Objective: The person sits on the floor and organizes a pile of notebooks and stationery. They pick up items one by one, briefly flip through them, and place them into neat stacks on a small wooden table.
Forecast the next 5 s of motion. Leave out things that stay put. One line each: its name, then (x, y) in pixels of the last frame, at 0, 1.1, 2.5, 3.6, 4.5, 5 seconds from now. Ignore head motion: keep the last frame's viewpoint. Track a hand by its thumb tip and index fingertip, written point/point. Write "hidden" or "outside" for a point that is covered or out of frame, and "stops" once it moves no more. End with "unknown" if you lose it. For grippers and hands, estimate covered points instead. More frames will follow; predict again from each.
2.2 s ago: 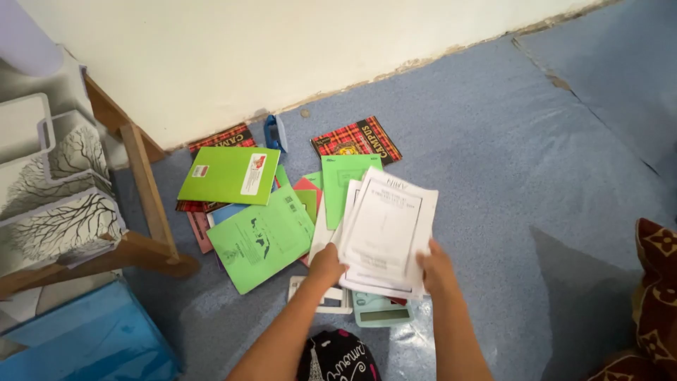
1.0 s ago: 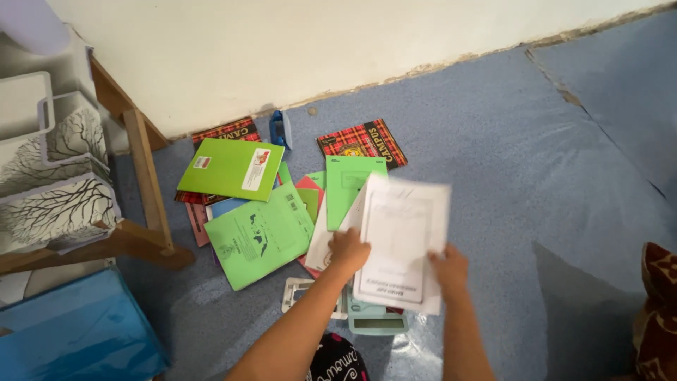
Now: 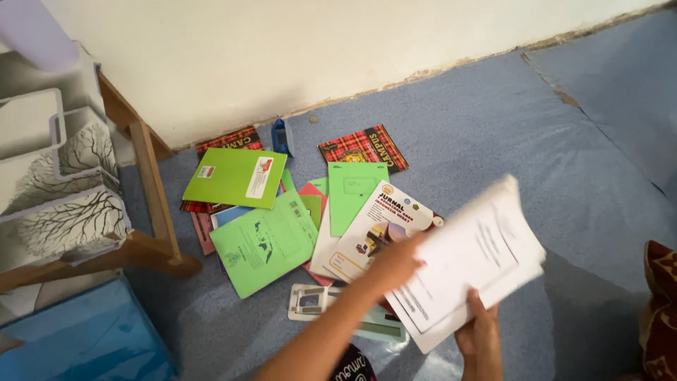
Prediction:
white printed booklets: (465, 265) (378, 248) (423, 282) (192, 279) hidden hidden
white and maroon Jurnal book: (381, 233) (280, 170) (318, 314) (188, 318) (45, 307) outside
left hand: (424, 263)/(427, 237) (215, 206)/(215, 195) (269, 227)/(278, 231) (162, 329)/(152, 302) (6, 345)/outside outside
right hand: (471, 292)/(485, 274) (395, 259)/(409, 242) (378, 275)/(362, 260) (223, 333)/(239, 268) (144, 279)/(172, 239) outside

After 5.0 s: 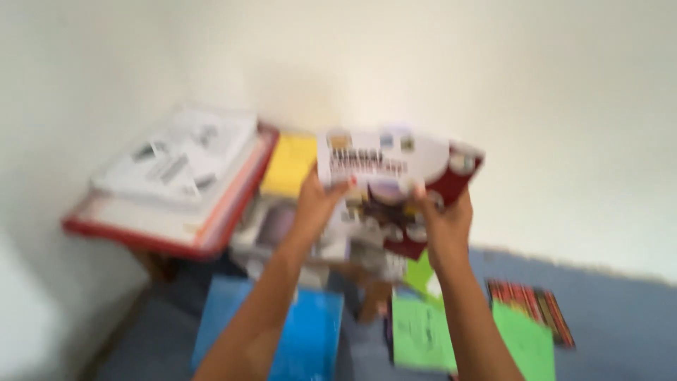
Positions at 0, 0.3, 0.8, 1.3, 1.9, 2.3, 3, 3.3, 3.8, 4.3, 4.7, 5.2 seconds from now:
white printed booklets: hidden hidden hidden hidden (324, 188) (351, 168) hidden hidden hidden hidden hidden hidden
white and maroon Jurnal book: (389, 196) (381, 197) (363, 193) (375, 194) (382, 199) (382, 207) (359, 187) (367, 186) (288, 130) (172, 140) (170, 143) (170, 145)
left hand: (355, 179)/(344, 155) (356, 164)/(336, 145) (339, 165)/(312, 131) (339, 205)/(327, 198) (312, 188)/(321, 184) (321, 183)/(330, 185) (317, 195)/(310, 184) (323, 211)/(310, 192) (258, 169)/(233, 148) (130, 163)/(115, 160) (150, 171)/(132, 166) (141, 179)/(126, 159)
right hand: (416, 188)/(431, 175) (416, 182)/(430, 170) (427, 154)/(442, 133) (396, 211)/(402, 208) (422, 209)/(418, 197) (415, 202)/(417, 197) (399, 202)/(397, 201) (392, 219)/(399, 209) (311, 186)/(325, 161) (196, 164)/(198, 162) (184, 170)/(203, 156) (175, 189)/(188, 170)

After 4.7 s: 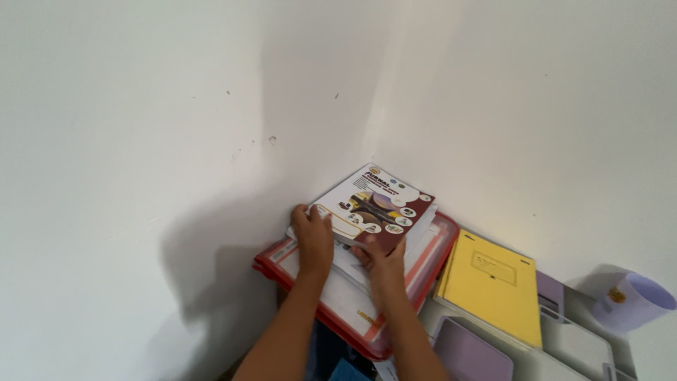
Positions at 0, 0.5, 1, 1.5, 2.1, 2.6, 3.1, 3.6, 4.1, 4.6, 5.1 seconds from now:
white and maroon Jurnal book: (374, 205) (373, 207) (366, 205) (367, 214) (377, 225) stops
blue plastic-covered folders: (347, 373) (347, 373) (347, 373) (347, 373) outside outside (561, 366) (583, 332) (585, 329) outside (582, 328)
left hand: (330, 218)/(316, 206) (322, 224)/(318, 201) (324, 227)/(326, 212) (328, 228)/(332, 216) outside outside outside/(582, 367) (609, 330)/(579, 298) (538, 306)/(526, 321) (656, 347)/(647, 278) (519, 321)/(498, 278)
right hand: (370, 234)/(386, 222) (348, 246)/(365, 230) (360, 247)/(365, 244) (341, 267)/(355, 235) outside outside outside outside outside outside outside

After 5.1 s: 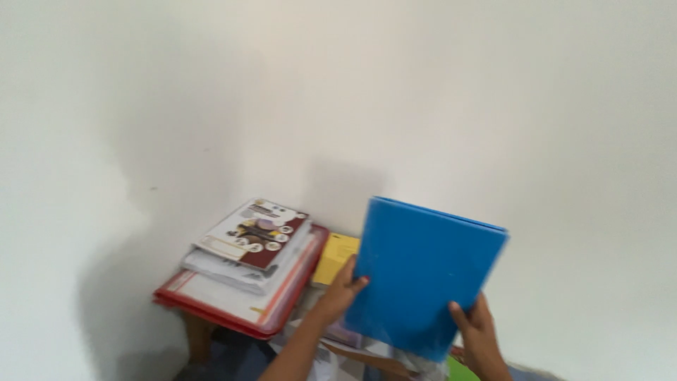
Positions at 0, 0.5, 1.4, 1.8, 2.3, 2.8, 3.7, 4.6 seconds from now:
blue plastic-covered folders: (420, 278) (420, 274) (285, 230) (267, 234) (268, 228) (260, 239) stops
left hand: (368, 279)/(357, 256) (365, 287)/(360, 268) (250, 227)/(243, 219) (255, 265)/(249, 241) (272, 270)/(270, 252) (306, 351)/(303, 319) outside outside/(365, 328)
right hand: (451, 302)/(458, 284) (439, 312)/(446, 305) (301, 244)/(296, 253) (271, 265)/(296, 256) (274, 287)/(283, 258) outside/(319, 358) outside outside

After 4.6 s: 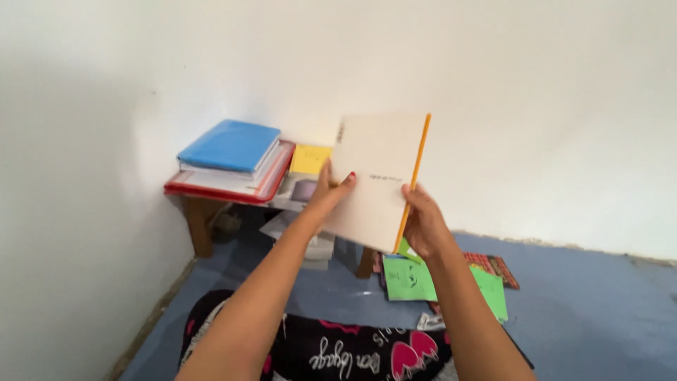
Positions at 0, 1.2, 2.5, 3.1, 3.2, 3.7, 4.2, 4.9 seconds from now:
white book with orange spine: (376, 180) (377, 160) (369, 160) (377, 164) (388, 164) (378, 103) (335, 119) (333, 126)
stack of yellow notebooks: (310, 160) (310, 160) (310, 159) (316, 163) (316, 163) (316, 164) (317, 179) (319, 172)
left hand: (357, 177)/(330, 161) (364, 160)/(344, 157) (327, 168)/(323, 167) (321, 187)/(318, 163) (323, 186)/(330, 163) (328, 173)/(327, 170) (331, 189)/(332, 178) (331, 181)/(334, 172)
right hand: (408, 191)/(397, 184) (387, 156)/(384, 164) (379, 177)/(381, 172) (386, 181)/(390, 176) (391, 179)/(395, 180) (377, 127)/(384, 133) (343, 130)/(344, 122) (349, 159)/(351, 157)

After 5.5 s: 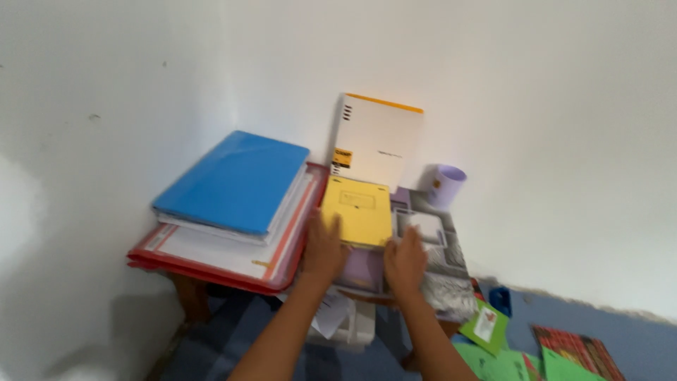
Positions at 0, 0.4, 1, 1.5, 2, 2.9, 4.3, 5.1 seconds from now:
stack of yellow notebooks: (358, 212) (364, 218) (360, 223) (348, 224) (348, 224) (348, 224) hidden hidden
green notebook with map print: (492, 366) (492, 366) (492, 366) (492, 366) outside outside hidden hidden
green notebook with label box: (568, 368) (568, 368) (568, 368) (568, 368) (568, 368) (568, 368) outside outside
left hand: (350, 247)/(336, 216) (343, 250)/(324, 217) (353, 262)/(336, 229) (509, 373)/(526, 362) outside outside outside outside
right hand: (388, 240)/(401, 227) (387, 265)/(396, 250) (400, 271)/(410, 253) (506, 350)/(504, 331) outside outside outside outside

